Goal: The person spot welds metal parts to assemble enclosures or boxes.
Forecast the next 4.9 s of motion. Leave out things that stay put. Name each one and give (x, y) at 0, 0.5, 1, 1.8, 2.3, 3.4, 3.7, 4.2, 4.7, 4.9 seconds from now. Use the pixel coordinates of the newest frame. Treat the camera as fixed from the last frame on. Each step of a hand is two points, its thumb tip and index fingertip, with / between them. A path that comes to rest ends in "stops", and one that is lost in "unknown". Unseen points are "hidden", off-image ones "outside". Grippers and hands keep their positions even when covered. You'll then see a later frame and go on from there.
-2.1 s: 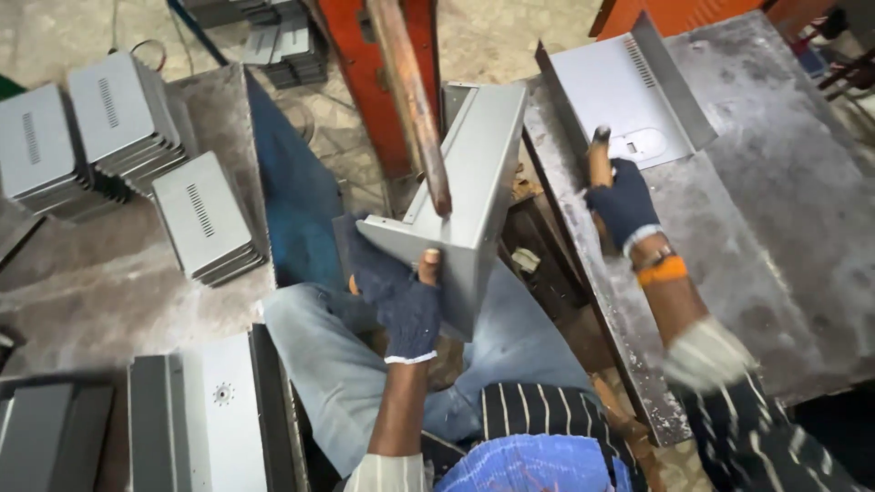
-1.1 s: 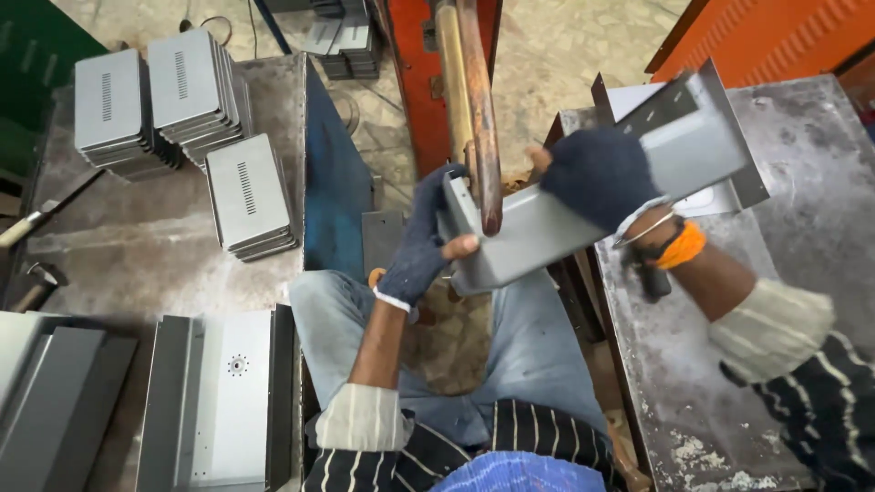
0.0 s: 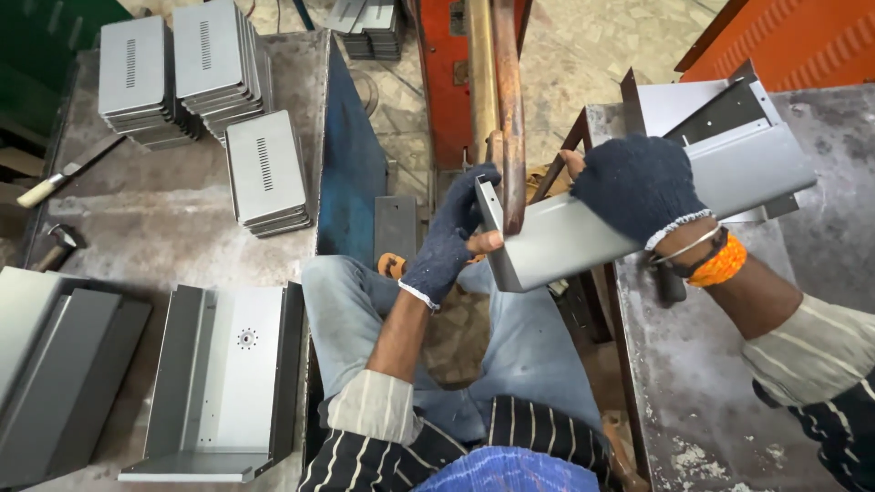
gray sheet metal enclosure: (643, 184) (627, 165) (621, 165) (619, 262) (488, 295) (384, 171) (387, 171) (385, 179) (397, 163) (398, 163)
left hand: (502, 242)/(490, 172) (501, 216)/(489, 150) (461, 163)/(493, 138) (397, 203)/(436, 189) (454, 218)/(440, 257) (469, 152)/(443, 167) (469, 161)/(445, 169) (473, 150)/(451, 160) (483, 130)/(460, 134) (479, 138)/(461, 135)
right hand: (563, 162)/(597, 186) (564, 139)/(596, 164) (558, 133)/(593, 160) (565, 190)/(605, 227) (680, 220)/(646, 205) (512, 233)/(528, 169) (513, 238)/(528, 173) (529, 208)/(535, 163) (546, 164)/(536, 141) (543, 172)/(537, 152)

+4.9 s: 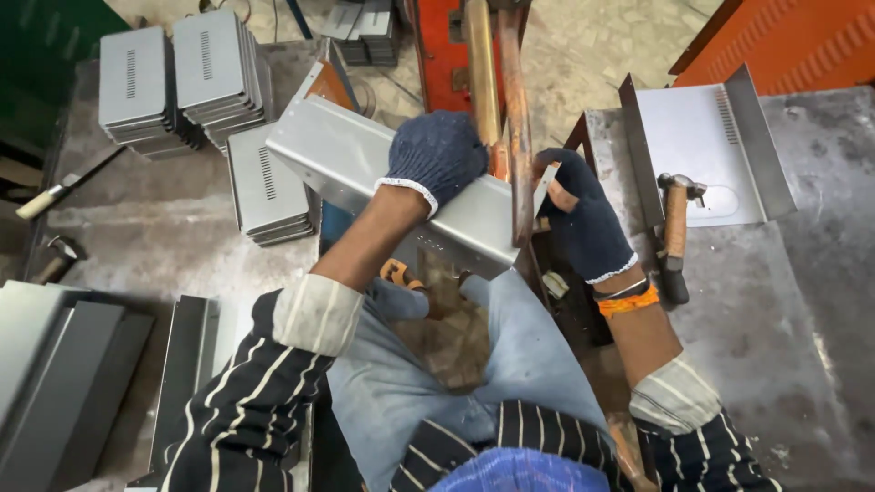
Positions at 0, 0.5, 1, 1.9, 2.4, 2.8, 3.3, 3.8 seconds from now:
gray sheet metal enclosure: (403, 178) (406, 210) (630, 421) outside (773, 308) hidden hidden hidden
gray sheet metal enclosure: (219, 348) (219, 348) (219, 348) (219, 348) (219, 348) (220, 387) (166, 402) hidden
left hand: (482, 149)/(465, 146) (476, 172)/(460, 178) (690, 370)/(660, 389) (671, 347)/(642, 345) (357, 282)/(354, 258) (277, 346)/(269, 344) (315, 309)/(283, 283) (481, 273)/(470, 241)
right hand: (547, 184)/(541, 163) (552, 201)/(540, 173) (762, 259)/(736, 315) (785, 254)/(806, 264) (427, 316)/(428, 304) (382, 330)/(382, 314) (345, 366)/(310, 259) (579, 286)/(615, 268)

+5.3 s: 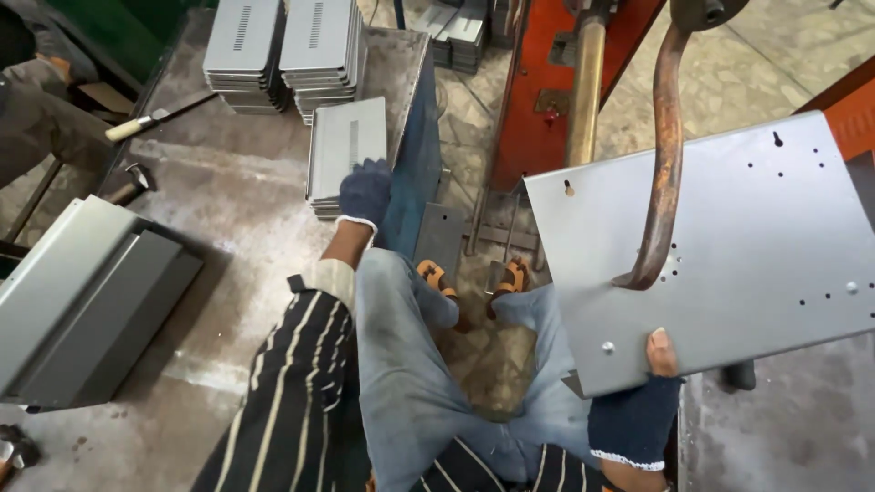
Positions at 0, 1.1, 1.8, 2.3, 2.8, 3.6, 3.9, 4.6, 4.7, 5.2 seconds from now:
gray sheet metal enclosure: (704, 253) (724, 268) (752, 269) (749, 277) (730, 262) (791, 219) (790, 201) (781, 201) (784, 201) (789, 228)
vented metal end panel: (349, 145) (444, 283) (532, 357) (540, 295) (541, 279) (585, 229) (589, 210) (592, 207) (592, 208) (581, 257)
left hand: (378, 176)/(377, 164) (449, 263)/(465, 279) (506, 291)/(535, 326) (508, 249)/(552, 270) (512, 240)/(552, 241) (619, 342)/(558, 220) (619, 327)/(563, 205) (617, 314)/(568, 198) (613, 314)/(567, 198) (559, 270)/(550, 216)
right hand: (661, 339)/(647, 312) (669, 334)/(656, 310) (684, 336)/(666, 310) (681, 340)/(667, 311) (678, 340)/(663, 314) (707, 283)/(691, 259) (705, 268)/(691, 243) (701, 259)/(682, 233) (698, 265)/(679, 240) (707, 298)/(705, 271)

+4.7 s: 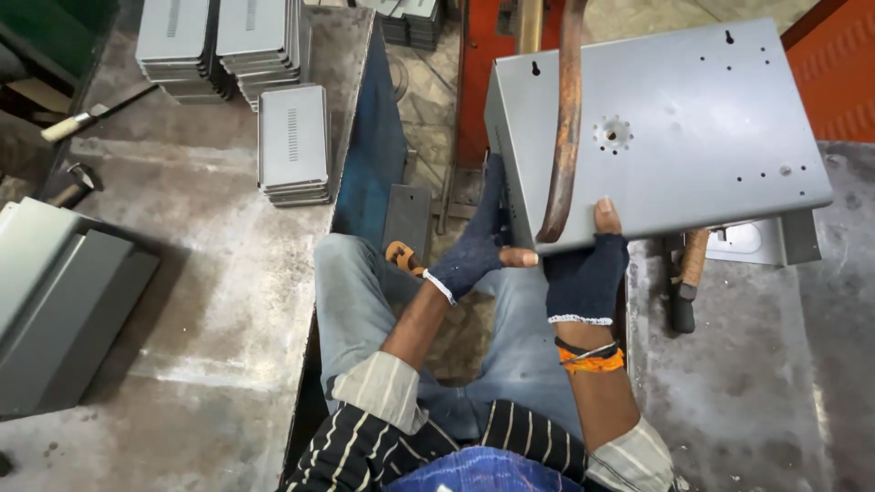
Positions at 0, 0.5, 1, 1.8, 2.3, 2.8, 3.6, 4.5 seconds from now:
gray sheet metal enclosure: (656, 134) (654, 153) (593, 178) (635, 155) (631, 149) (639, 141) (638, 155) (569, 135)
vented metal end panel: (506, 161) (495, 207) (518, 285) (591, 279) (589, 276) (604, 273) (616, 282) (537, 260)
left hand: (536, 262)/(491, 156) (480, 224)/(477, 176) (434, 210)/(444, 189) (504, 226)/(520, 207) (494, 225)/(508, 203) (505, 224)/(518, 203) (526, 257)/(502, 207) (443, 239)/(439, 208)
right hand: (605, 206)/(594, 186) (613, 237)/(615, 213) (646, 251)/(633, 248) (705, 227)/(686, 224) (706, 220)/(682, 210) (719, 213)/(698, 206) (727, 206)/(688, 188) (646, 196)/(629, 182)

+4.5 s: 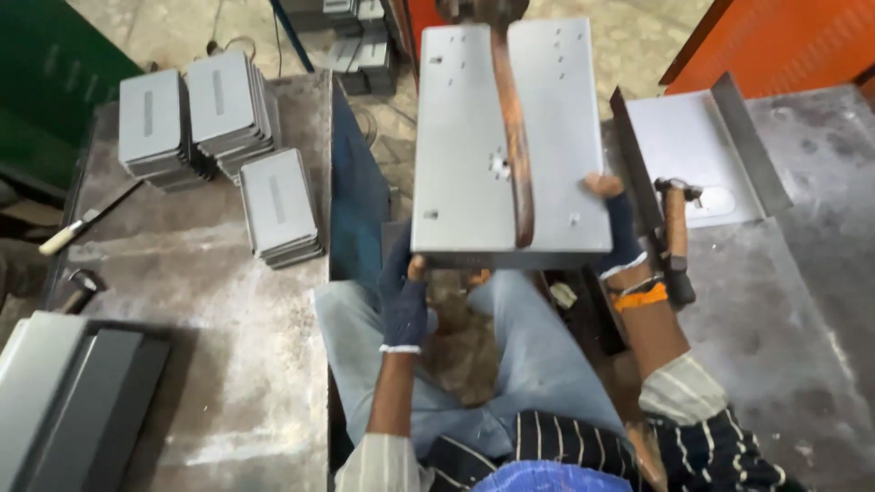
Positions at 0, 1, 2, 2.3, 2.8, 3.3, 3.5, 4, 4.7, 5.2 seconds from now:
gray sheet metal enclosure: (509, 144) (570, 170) (506, 231) (506, 229) (501, 244) (492, 231) (496, 225) (497, 235) (501, 226) (502, 221)
vented metal end panel: (509, 260) (549, 273) (461, 293) (463, 291) (461, 306) (460, 307) (458, 305) (467, 310) (478, 304) (475, 300)
wooden-handled ball-peen hammer: (675, 221) (675, 221) (668, 211) (663, 221) (696, 258) (575, 427) (549, 417) (559, 409) (536, 373) (525, 321)
left hand: (419, 259)/(411, 233) (490, 255)/(465, 215) (474, 282)/(426, 238) (475, 280)/(421, 239) (475, 291)/(419, 256) (477, 299)/(418, 269) (479, 293)/(422, 272) (485, 294)/(425, 277) (485, 289)/(432, 270) (481, 284)/(428, 267)
right hand: (590, 181)/(574, 172) (620, 220)/(592, 207) (645, 217)/(684, 218) (642, 220)/(656, 231) (673, 257)/(664, 251) (513, 407)/(514, 356) (512, 360)/(508, 312) (527, 357)/(533, 317) (555, 287)/(552, 266) (526, 296)/(537, 273)

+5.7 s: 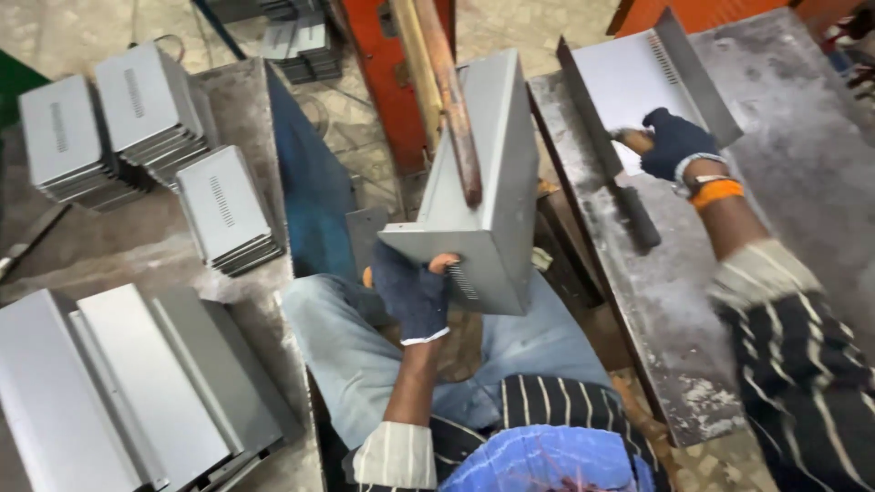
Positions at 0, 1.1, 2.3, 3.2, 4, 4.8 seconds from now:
gray sheet metal enclosure: (472, 191) (539, 158) (571, 118) (568, 116) (557, 102) (582, 213)
vented metal end panel: (454, 271) (442, 200) (453, 212) (458, 215) (448, 190) (449, 262)
left hand: (463, 251)/(407, 237) (467, 193)/(415, 127) (465, 215)/(432, 157) (465, 216)/(432, 163) (428, 169)/(425, 139) (358, 233)/(396, 205)
right hand: (627, 139)/(650, 125) (485, 116)/(520, 137) (484, 115)/(523, 133) (488, 129)/(526, 140) (490, 110)/(516, 112) (510, 176)/(543, 205)

